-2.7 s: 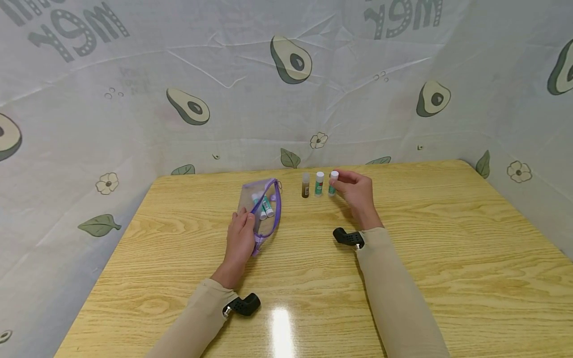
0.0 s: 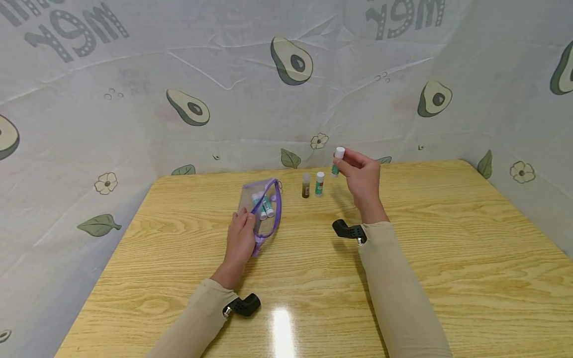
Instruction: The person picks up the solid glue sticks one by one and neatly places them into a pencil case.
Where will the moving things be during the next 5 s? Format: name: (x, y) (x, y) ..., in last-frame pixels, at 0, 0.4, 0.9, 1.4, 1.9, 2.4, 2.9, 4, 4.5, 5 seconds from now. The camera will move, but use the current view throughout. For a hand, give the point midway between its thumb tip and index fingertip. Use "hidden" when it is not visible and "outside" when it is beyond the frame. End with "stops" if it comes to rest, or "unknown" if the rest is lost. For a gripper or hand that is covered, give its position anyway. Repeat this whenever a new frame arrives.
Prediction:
green glue stick with white cap: (338, 162) (336, 160) (331, 159) (321, 160) (313, 162) (302, 165) (293, 170) (281, 179) (281, 183) (281, 188)
right hand: (343, 153) (341, 152) (335, 152) (325, 154) (317, 155) (306, 159) (297, 164) (285, 173) (286, 175) (286, 182)

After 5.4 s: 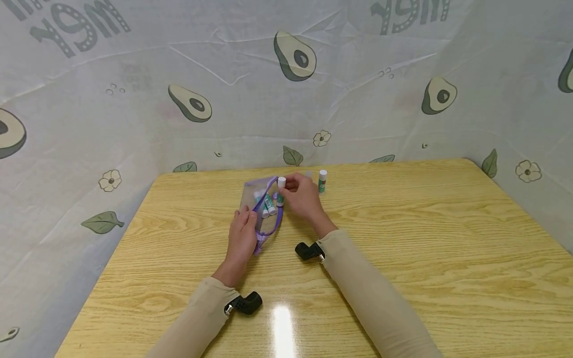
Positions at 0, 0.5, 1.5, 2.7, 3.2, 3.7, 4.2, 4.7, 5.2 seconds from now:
green glue stick with white cap: (280, 191) (277, 194) (276, 200) (270, 203) stops
right hand: (285, 185) (283, 187) (284, 191) (283, 195) (283, 185) (286, 170) (289, 163) (291, 161) (296, 157)

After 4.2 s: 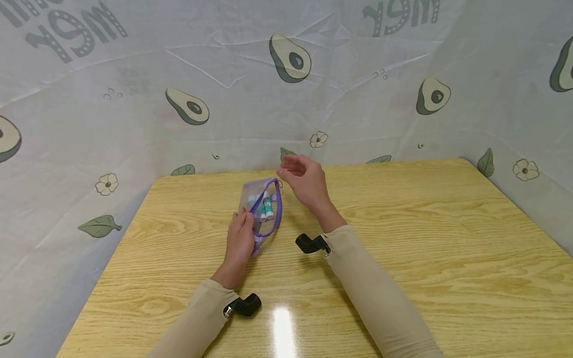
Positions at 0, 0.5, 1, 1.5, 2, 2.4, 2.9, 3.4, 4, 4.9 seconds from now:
right hand: (286, 164) (287, 162) (292, 158) (305, 152) (318, 146) (323, 144) (331, 141) (334, 140) (332, 146) (323, 166)

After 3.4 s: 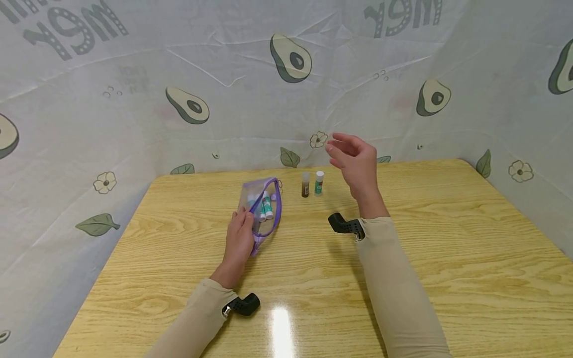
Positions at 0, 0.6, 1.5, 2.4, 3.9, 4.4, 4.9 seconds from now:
green glue stick with white cap: (319, 183) (319, 183) (319, 183) (318, 182) (319, 175) (320, 170) (320, 165)
right hand: (335, 140) (332, 146) (323, 166) (322, 174) (324, 170) (325, 164) (325, 158)

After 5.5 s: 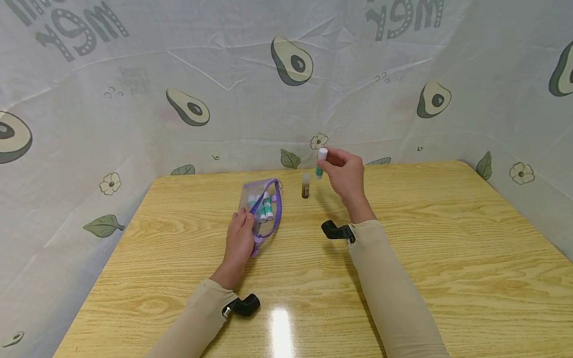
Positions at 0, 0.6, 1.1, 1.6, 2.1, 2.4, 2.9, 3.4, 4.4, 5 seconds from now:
green glue stick with white cap: (321, 163) (319, 163) (310, 166) (302, 170) (293, 175) (287, 178) (282, 182) (279, 184) (274, 194) (272, 201)
right hand: (325, 155) (323, 155) (314, 159) (306, 163) (297, 169) (291, 172) (285, 175) (283, 176) (280, 186) (279, 194)

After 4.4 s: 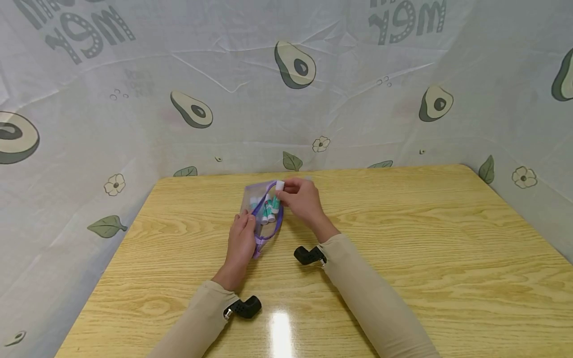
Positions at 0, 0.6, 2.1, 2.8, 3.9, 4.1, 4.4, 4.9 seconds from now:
green glue stick with white cap: (277, 196) (274, 203) (268, 209) stops
right hand: (282, 188) (281, 196) (279, 198) (280, 187) (288, 173) (289, 173) (290, 172) (295, 168)

